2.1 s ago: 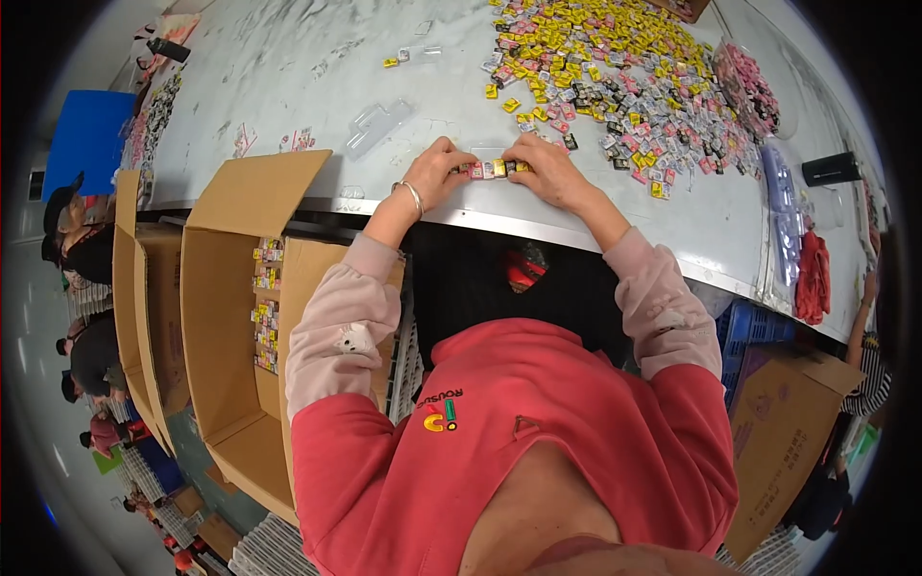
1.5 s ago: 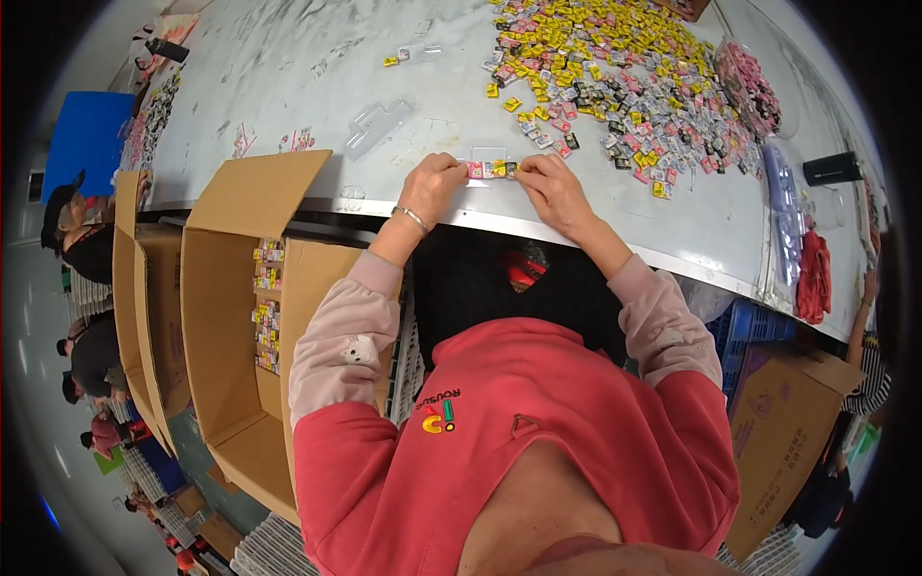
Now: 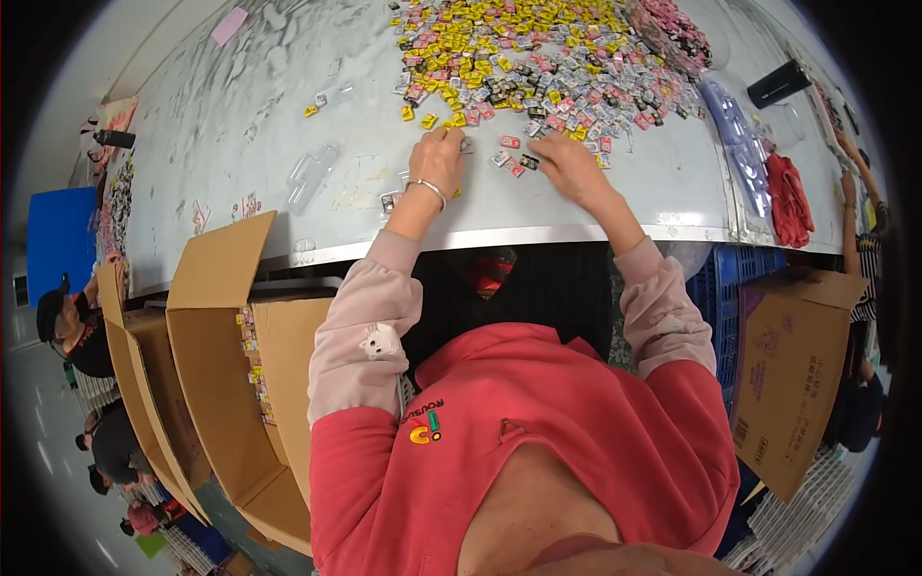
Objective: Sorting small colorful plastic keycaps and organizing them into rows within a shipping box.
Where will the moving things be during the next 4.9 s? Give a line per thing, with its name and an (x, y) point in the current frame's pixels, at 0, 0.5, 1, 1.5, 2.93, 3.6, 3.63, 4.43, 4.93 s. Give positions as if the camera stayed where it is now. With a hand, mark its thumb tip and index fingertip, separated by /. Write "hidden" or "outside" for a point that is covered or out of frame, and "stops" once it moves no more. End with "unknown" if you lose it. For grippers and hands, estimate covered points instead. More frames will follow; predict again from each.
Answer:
pink keycap: (516, 168) (513, 180) (449, 176) (415, 180) (411, 184) hidden hidden hidden hidden
black keycap: (529, 161) (525, 167) (507, 162) (421, 178) (425, 180) hidden hidden hidden hidden
left hand: (458, 154)/(460, 141) (510, 187)/(511, 176) (450, 178)/(449, 164) (408, 191)/(413, 181) (361, 201)/(366, 180) (462, 214)/(454, 179) (455, 212)/(444, 177) (440, 213)/(418, 177) (403, 196)/(397, 167)
right hand: (545, 160)/(536, 151) (533, 174)/(522, 158) (514, 169)/(508, 150) (430, 185)/(422, 177) (524, 169)/(516, 158) (456, 151)/(456, 150) (452, 154)/(452, 152) (449, 175)/(445, 169) (478, 172)/(472, 153)

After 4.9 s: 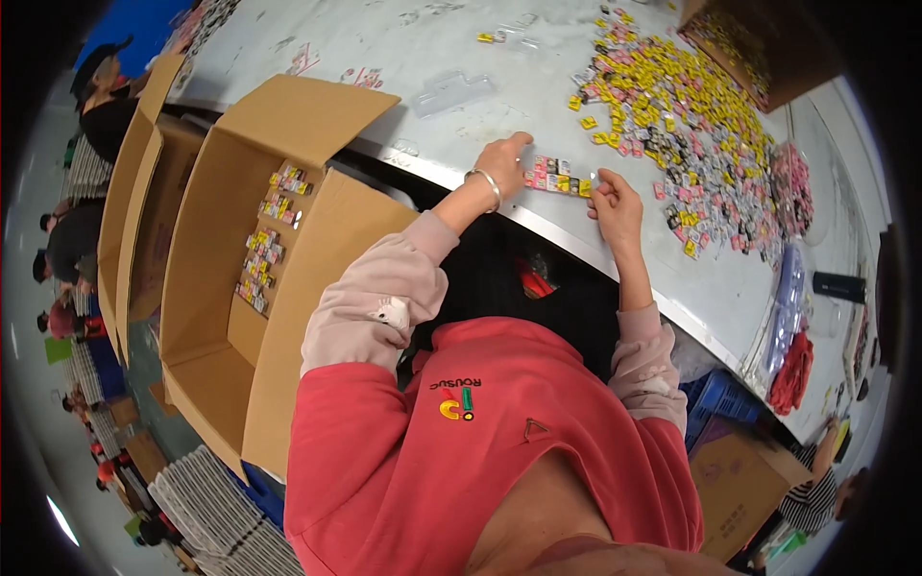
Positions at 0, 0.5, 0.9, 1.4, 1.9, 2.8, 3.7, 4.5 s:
clear plastic tray of colorful keycaps: (553, 180) (465, 106) (192, 254) (275, 334) (293, 335) (260, 282) stops
left hand: (518, 166)/(528, 138) (436, 98)/(433, 86) (207, 227)/(214, 223) (286, 320)/(287, 323) (309, 327)/(299, 328) (252, 300)/(250, 299) (518, 235)/(527, 217) (537, 230)/(541, 218)
right hand: (593, 190)/(597, 171) (551, 116)/(551, 88) (509, 131)/(512, 106) (556, 145)/(560, 130) (557, 146)/(560, 131) (539, 147)/(541, 135) (797, 296)/(805, 299) (789, 284)/(793, 291)

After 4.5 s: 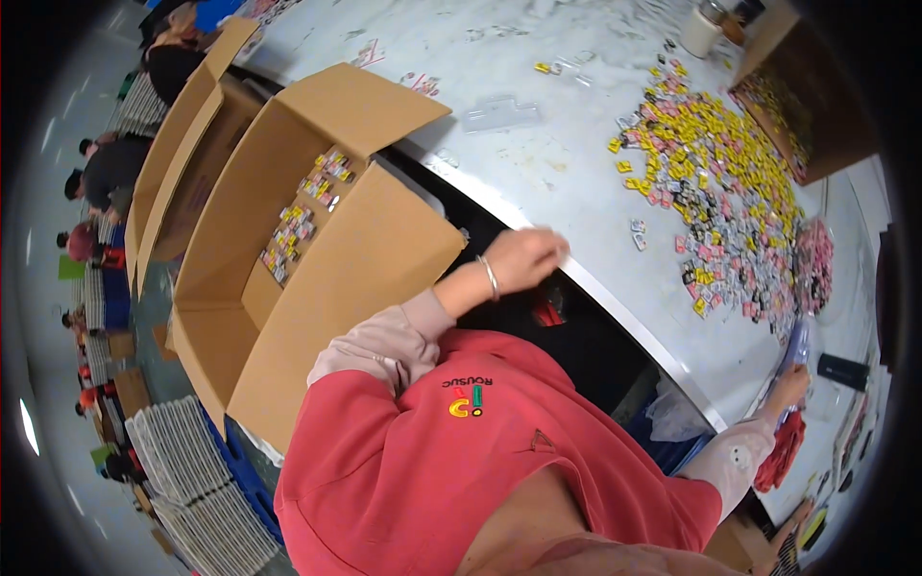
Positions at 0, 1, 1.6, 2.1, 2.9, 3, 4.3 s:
empty clear plastic tray: hidden (581, 208) (563, 183) stops
yellow keycap: hidden hidden (631, 223) (621, 243) (618, 261) (618, 261) hidden
light gray keycap: hidden hidden (648, 267) (636, 259) (636, 262) (634, 261) (627, 258)
pink keycap: hidden hidden (700, 260) (700, 260) (700, 260) (698, 273) (685, 289)
left hand: (556, 261)/(562, 250) (577, 249)/(593, 227) (613, 230)/(634, 222) (615, 243)/(622, 236) (615, 265)/(635, 255) (615, 265)/(635, 255) (613, 266)/(626, 246)
right hand: (795, 362)/(797, 369) (628, 211)/(644, 187) (685, 295)/(693, 282) (637, 272)/(642, 257) (666, 263)/(663, 253) (665, 267)/(664, 258) (632, 276)/(640, 265)

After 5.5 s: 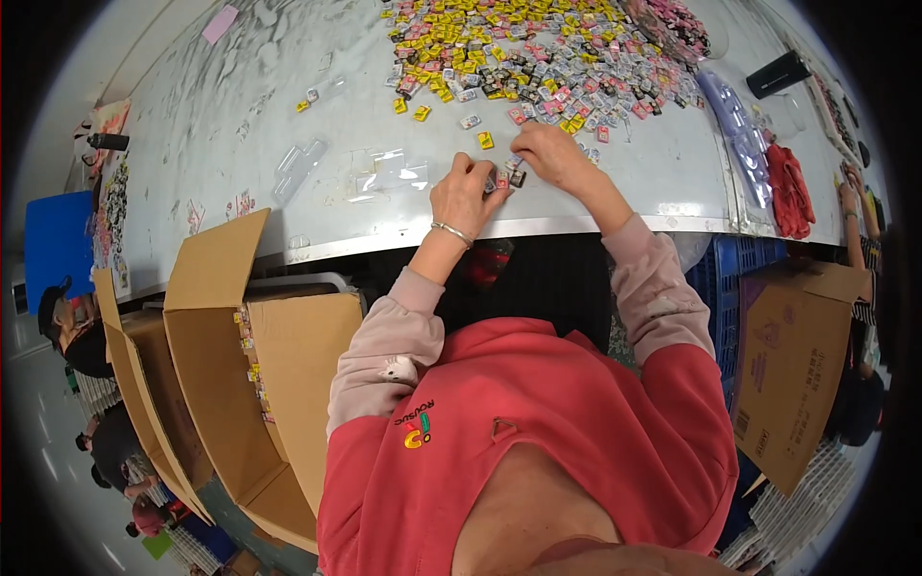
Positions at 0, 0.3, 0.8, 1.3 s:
right hand: (518, 155)/(513, 147) (518, 159)/(517, 151) (532, 180)/(531, 168) (530, 173)/(518, 153)

